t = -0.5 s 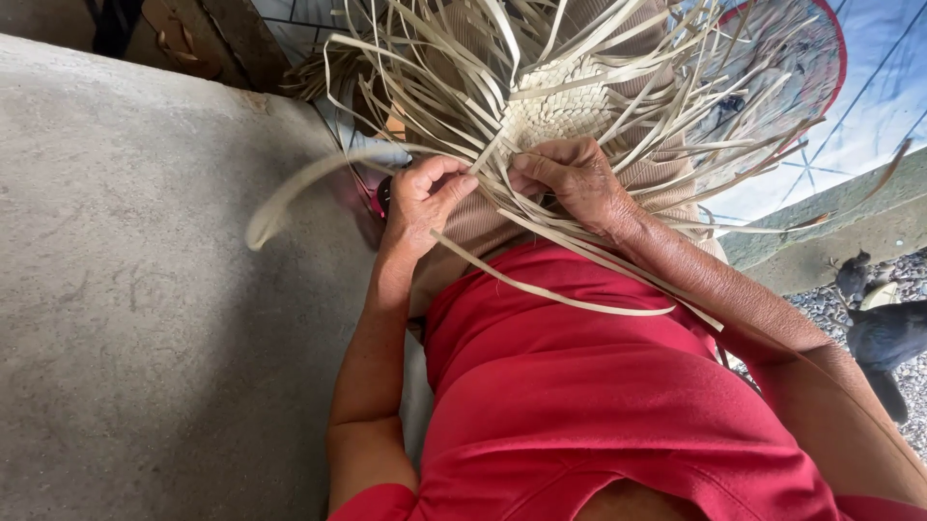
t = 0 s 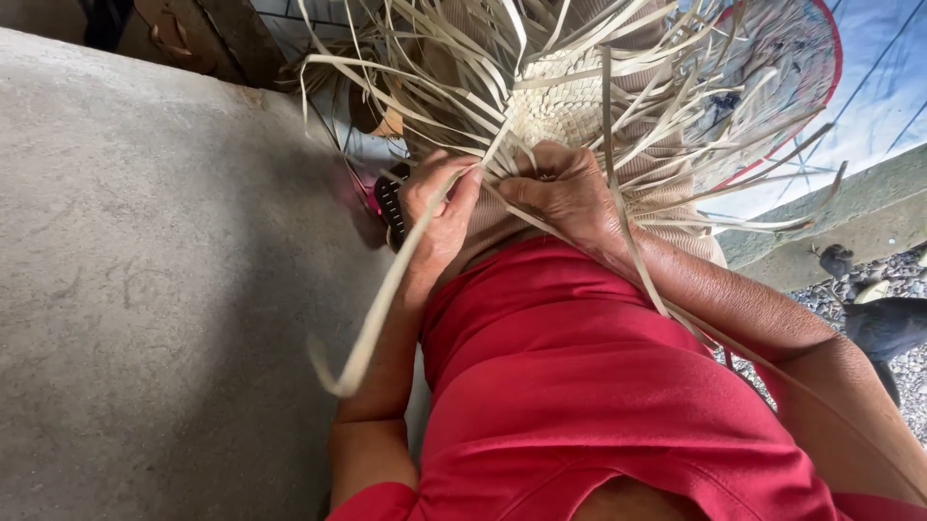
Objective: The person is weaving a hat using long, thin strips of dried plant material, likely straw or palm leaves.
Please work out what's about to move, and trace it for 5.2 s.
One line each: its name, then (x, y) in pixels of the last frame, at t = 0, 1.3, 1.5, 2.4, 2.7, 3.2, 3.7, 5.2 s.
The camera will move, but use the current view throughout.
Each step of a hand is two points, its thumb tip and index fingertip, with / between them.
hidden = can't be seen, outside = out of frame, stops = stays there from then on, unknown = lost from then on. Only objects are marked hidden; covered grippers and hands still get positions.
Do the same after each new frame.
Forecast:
left hand: (477, 163)/(481, 159) (473, 168)/(471, 169) (461, 177)/(466, 154) (486, 168)/(482, 166) (480, 163)/(478, 156) (480, 167)/(482, 164) (489, 164)/(490, 166) (491, 155)/(484, 142)
right hand: (504, 186)/(518, 181) (450, 149)/(455, 164) (448, 153)/(466, 150) (480, 155)/(484, 146) (472, 164)/(474, 153) (499, 175)/(478, 168) (475, 142)/(507, 130) (482, 127)/(473, 138)

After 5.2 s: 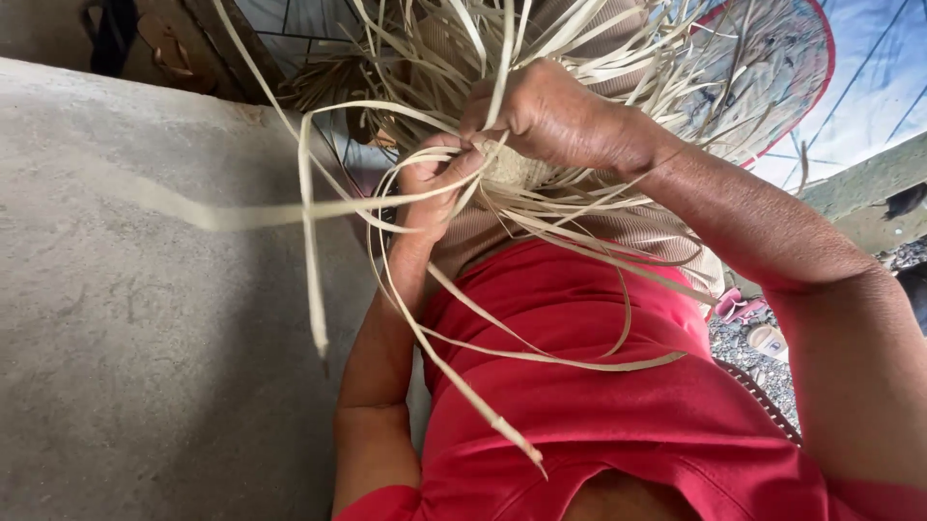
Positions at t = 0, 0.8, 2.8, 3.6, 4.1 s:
left hand: (480, 159)/(473, 147) (468, 157)/(463, 139) (479, 125)/(477, 140) (304, 128)/(366, 135) (480, 144)/(485, 140)
right hand: (468, 132)/(460, 143) (480, 156)/(448, 135) unknown

